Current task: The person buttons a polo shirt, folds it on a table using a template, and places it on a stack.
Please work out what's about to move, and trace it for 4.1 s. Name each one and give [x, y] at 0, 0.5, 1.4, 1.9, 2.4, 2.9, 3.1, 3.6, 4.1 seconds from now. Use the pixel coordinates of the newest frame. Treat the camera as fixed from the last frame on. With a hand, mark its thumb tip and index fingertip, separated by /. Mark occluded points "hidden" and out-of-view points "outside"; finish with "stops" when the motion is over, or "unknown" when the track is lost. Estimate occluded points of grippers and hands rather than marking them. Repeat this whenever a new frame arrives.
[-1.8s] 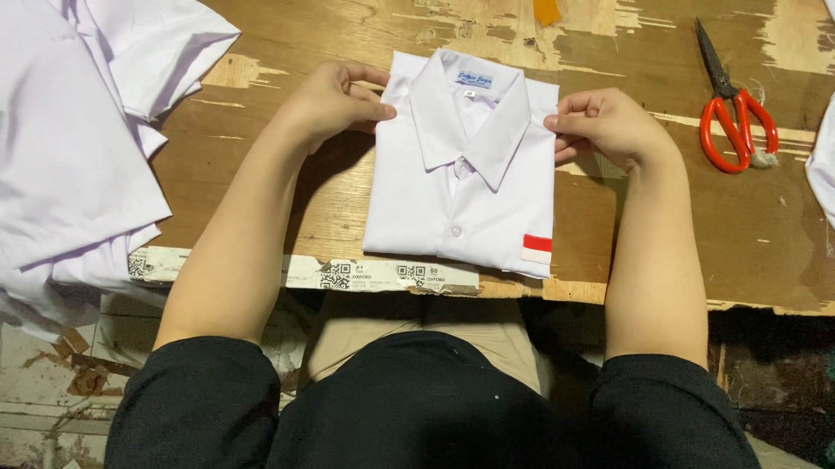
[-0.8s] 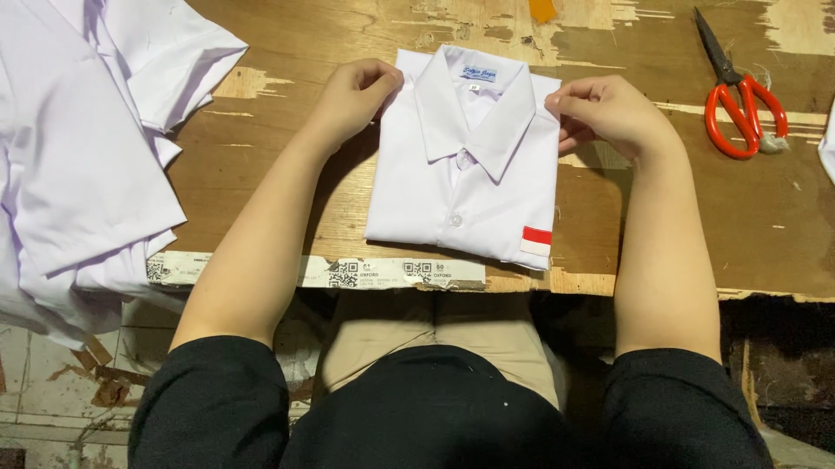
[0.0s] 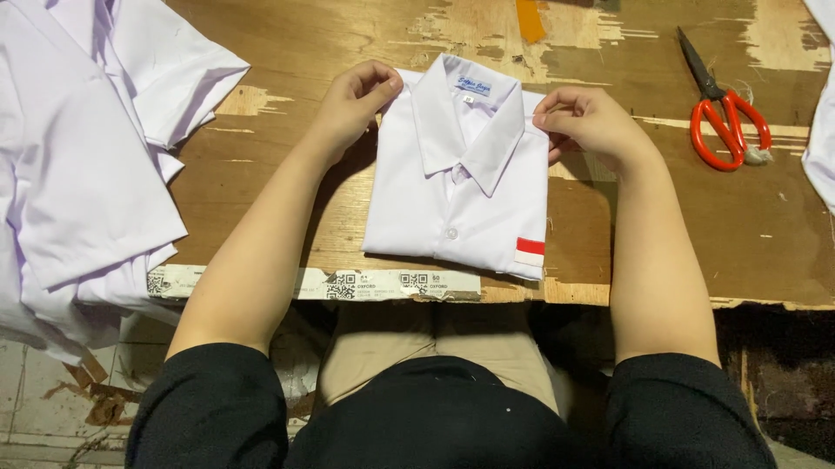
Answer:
left hand: [399, 81]/[396, 88] [399, 95]/[398, 98] [397, 92]/[395, 80] [396, 93]/[397, 92] [382, 118]/[381, 119] [399, 107]/[392, 116] [395, 108]/[395, 107] [460, 268]/[455, 192] [463, 253]/[462, 194]
right hand: [534, 120]/[534, 125] [540, 121]/[538, 127] [546, 120]/[545, 125] [542, 120]/[540, 129] [532, 118]/[542, 135] [533, 90]/[539, 89] [485, 110]/[500, 92] [475, 83]/[483, 64] [426, 68]/[447, 92]

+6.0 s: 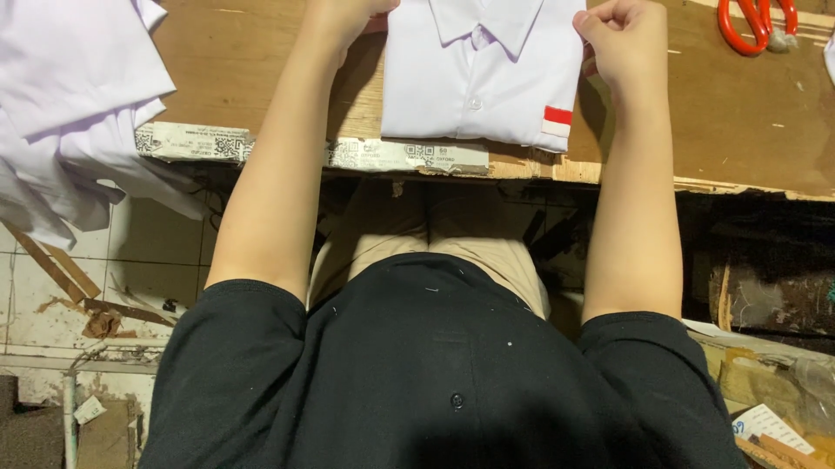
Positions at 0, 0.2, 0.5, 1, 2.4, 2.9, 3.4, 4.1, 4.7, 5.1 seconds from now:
folded white collared shirt with red patch: [483, 42] [480, 41] [478, 40] [481, 51] [475, 55] [475, 55] [469, 75] [469, 61] [480, 39] [480, 13]
right hand: [579, 17]/[577, 30] [571, 23]/[576, 40] [571, 71]/[562, 80] [567, 75]/[574, 90] [568, 93]/[580, 75] unknown

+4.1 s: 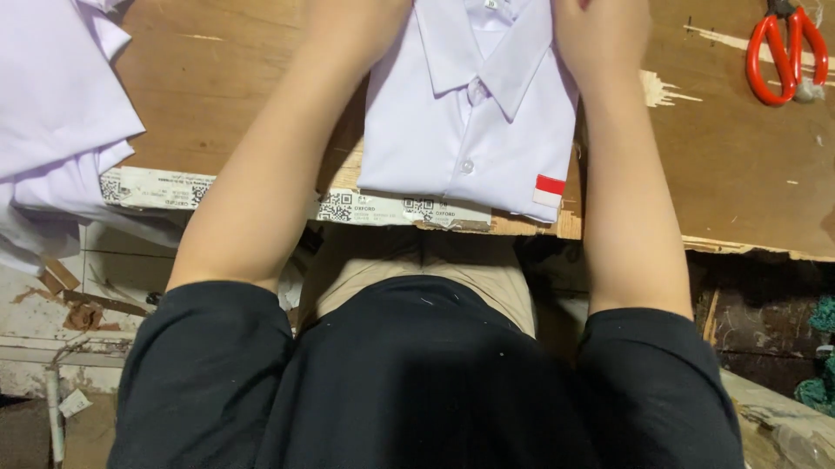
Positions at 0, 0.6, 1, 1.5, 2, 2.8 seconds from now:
folded white collared shirt with red patch: [474, 94] [488, 79] [489, 51] outside outside outside
left hand: outside/[360, 19] [394, 26]/[378, 39] outside/[395, 14] outside outside [475, 208]/[487, 148]
right hand: outside/[587, 17] [576, 38]/[593, 64] [556, 58]/[561, 40] outside outside outside

